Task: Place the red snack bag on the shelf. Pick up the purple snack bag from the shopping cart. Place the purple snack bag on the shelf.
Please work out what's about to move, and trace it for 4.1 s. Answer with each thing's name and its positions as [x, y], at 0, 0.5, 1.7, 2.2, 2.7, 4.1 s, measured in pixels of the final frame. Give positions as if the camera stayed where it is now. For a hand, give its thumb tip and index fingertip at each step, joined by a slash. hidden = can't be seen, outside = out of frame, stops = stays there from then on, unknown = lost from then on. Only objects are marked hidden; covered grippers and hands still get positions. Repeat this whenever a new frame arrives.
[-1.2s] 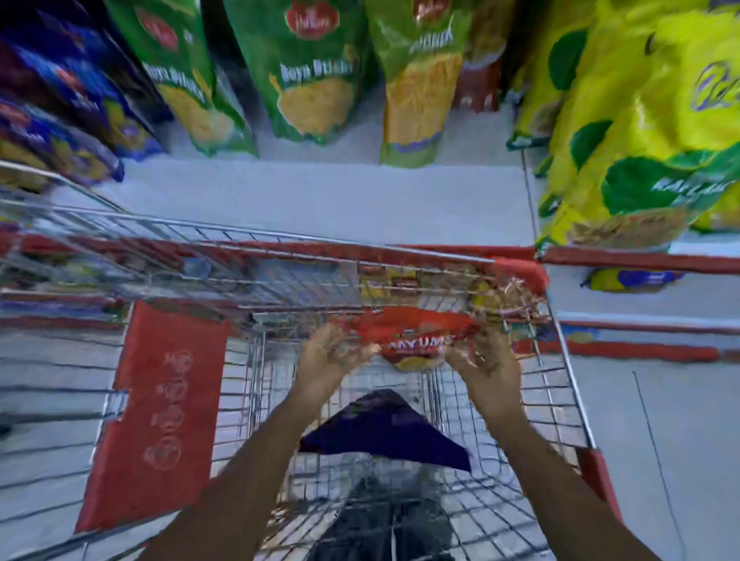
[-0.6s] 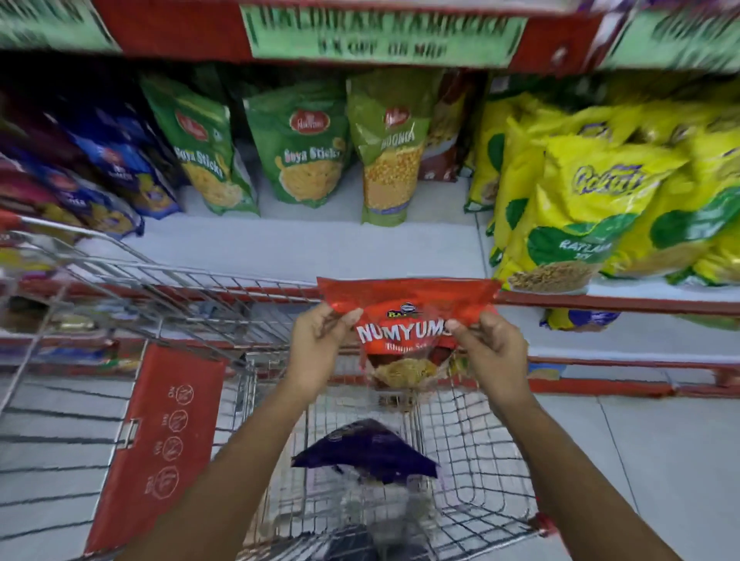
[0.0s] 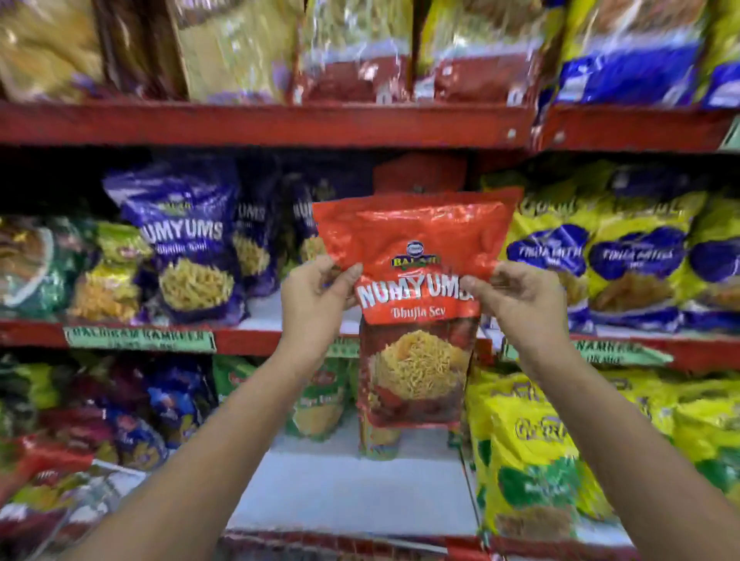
red Numyums snack bag: [416, 305] [426, 240] [430, 264] stops
purple Numyums snack bag: outside outside outside outside outside [292, 235]
left hand: [359, 266]/[366, 266] [387, 203]/[389, 206] [416, 331]/[387, 304] outside outside [252, 191]/[234, 216]
right hand: [460, 276]/[465, 281] [461, 214]/[462, 211] [440, 334]/[465, 301] outside outside [332, 201]/[345, 222]

